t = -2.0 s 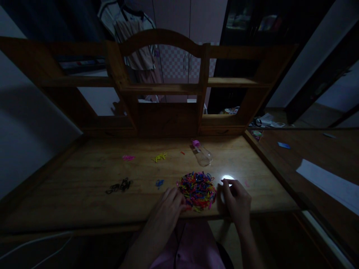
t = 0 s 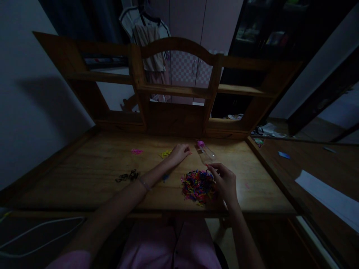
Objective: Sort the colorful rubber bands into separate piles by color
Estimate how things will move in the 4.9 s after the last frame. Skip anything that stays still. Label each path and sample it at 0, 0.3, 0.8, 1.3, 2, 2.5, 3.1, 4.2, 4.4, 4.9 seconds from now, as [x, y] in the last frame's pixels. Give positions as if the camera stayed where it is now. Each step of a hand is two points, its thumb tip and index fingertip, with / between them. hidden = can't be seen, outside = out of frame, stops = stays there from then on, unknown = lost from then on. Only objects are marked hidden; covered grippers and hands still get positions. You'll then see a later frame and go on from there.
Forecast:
left hand: [192, 152]/[191, 152] [181, 148]/[182, 151] [194, 203]/[198, 205] [197, 202]/[199, 201] [195, 195]/[196, 197] [189, 188]/[190, 190] [189, 188]/[189, 190] [189, 190]/[188, 192] [189, 190]/[188, 192] [185, 187]/[185, 189]
right hand: [211, 167]/[210, 168] [197, 153]/[196, 153] [205, 151]/[202, 152] [235, 183]/[235, 178] [221, 190]/[219, 186] [203, 201]/[199, 201] [208, 201]/[208, 198] [204, 204]/[201, 203] [205, 204]/[202, 204] [202, 203]/[197, 202]

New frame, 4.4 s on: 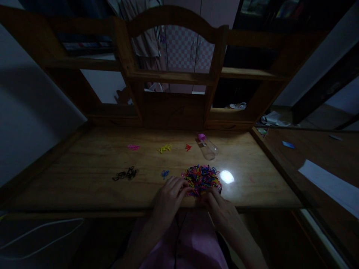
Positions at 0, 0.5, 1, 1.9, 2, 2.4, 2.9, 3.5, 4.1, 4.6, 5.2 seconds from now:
small bunch of red rubber bands: [203, 195] [199, 193] [203, 193] [189, 148] [189, 148] [189, 148] hidden hidden hidden hidden hidden
yellow rubber band: hidden [187, 183] [164, 147] hidden hidden hidden hidden hidden hidden hidden hidden
black rubber band: hidden hidden hidden [208, 203] [208, 203] [208, 203] [208, 202] [133, 175] hidden hidden hidden
left hand: [190, 189]/[189, 191] [186, 186]/[186, 188] [164, 148]/[165, 147] [164, 181]/[166, 180] [167, 185]/[170, 182] [210, 212]/[208, 202] [209, 207]/[211, 208] [135, 177]/[131, 177] [190, 150]/[190, 149] [189, 149]/[188, 148] [188, 144]/[188, 143]
right hand: [207, 202]/[204, 202] [204, 200]/[199, 200] [204, 199]/[202, 198] [199, 139]/[196, 141] [209, 140]/[205, 139] [231, 171]/[227, 168] [227, 187]/[223, 183] [227, 187]/[225, 183] [233, 180]/[229, 178] stops

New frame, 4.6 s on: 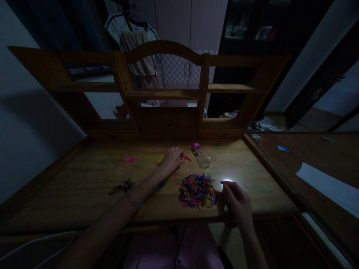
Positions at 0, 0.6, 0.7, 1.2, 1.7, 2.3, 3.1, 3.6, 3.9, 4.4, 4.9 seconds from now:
blue rubber band: hidden hidden hidden hidden hidden hidden hidden hidden [202, 176] [198, 174] [196, 171]
left hand: [185, 159]/[183, 157] [183, 153]/[183, 153] [179, 151]/[179, 151] unknown

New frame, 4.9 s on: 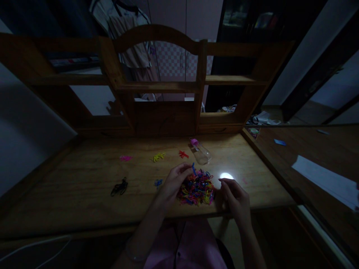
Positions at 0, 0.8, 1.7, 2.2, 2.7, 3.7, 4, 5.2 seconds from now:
blue rubber band: [194, 168] [156, 183] hidden hidden hidden hidden hidden hidden
right hand: [224, 184]/[221, 182] [224, 184]/[221, 182] [224, 184]/[221, 182] [224, 185]/[221, 182] [221, 185]/[218, 182] [210, 174]/[210, 175] [214, 175]/[212, 171] [217, 174]/[215, 173]

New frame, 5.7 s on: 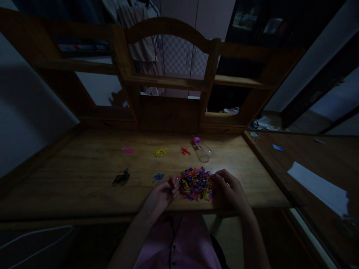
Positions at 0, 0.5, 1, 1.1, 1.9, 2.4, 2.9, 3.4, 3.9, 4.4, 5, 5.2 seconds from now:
blue rubber band: hidden [218, 177] [217, 178] [216, 177] [209, 170] [189, 147] [167, 175] [159, 178] hidden hidden hidden hidden
left hand: [174, 187]/[174, 184] [174, 188]/[174, 185] [174, 188]/[173, 185] [174, 188]/[173, 185] [173, 187]/[172, 184] [167, 179]/[170, 179] [152, 172]/[158, 164] [155, 173]/[157, 167] [177, 171]/[183, 169] [187, 173]/[189, 173] [188, 169]/[187, 172] [189, 170]/[188, 172]
right hand: [218, 176]/[216, 179] [226, 175]/[223, 177] [225, 175]/[223, 175] [224, 174]/[222, 175] [211, 169]/[209, 169] [188, 148]/[188, 148] [173, 176]/[168, 176] [205, 167]/[202, 164] [234, 182]/[232, 180] stops

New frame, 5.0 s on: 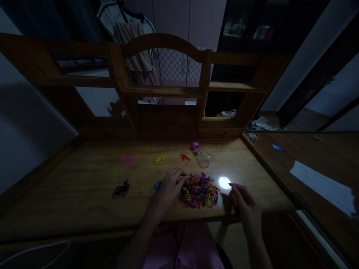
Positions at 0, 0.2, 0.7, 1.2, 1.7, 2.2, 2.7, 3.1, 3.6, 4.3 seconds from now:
small bunch of pink rubber bands: [188, 176] [188, 177] [176, 185] [178, 189] [179, 188] [168, 187] [116, 158] [126, 161] stops
left hand: [188, 176]/[188, 179] [189, 177]/[188, 179] [175, 184]/[175, 180] [174, 188]/[176, 185] [180, 185]/[186, 179] [164, 183]/[169, 177] [109, 149]/[122, 150] [116, 150]/[128, 148] [176, 188]/[178, 188] [195, 184]/[197, 183]
right hand: [234, 189]/[232, 186] [235, 189]/[231, 187] [201, 178]/[197, 174] [201, 175]/[200, 177] [198, 181]/[197, 177] [212, 180]/[209, 179] [223, 186]/[221, 184] [227, 184]/[224, 183] stops

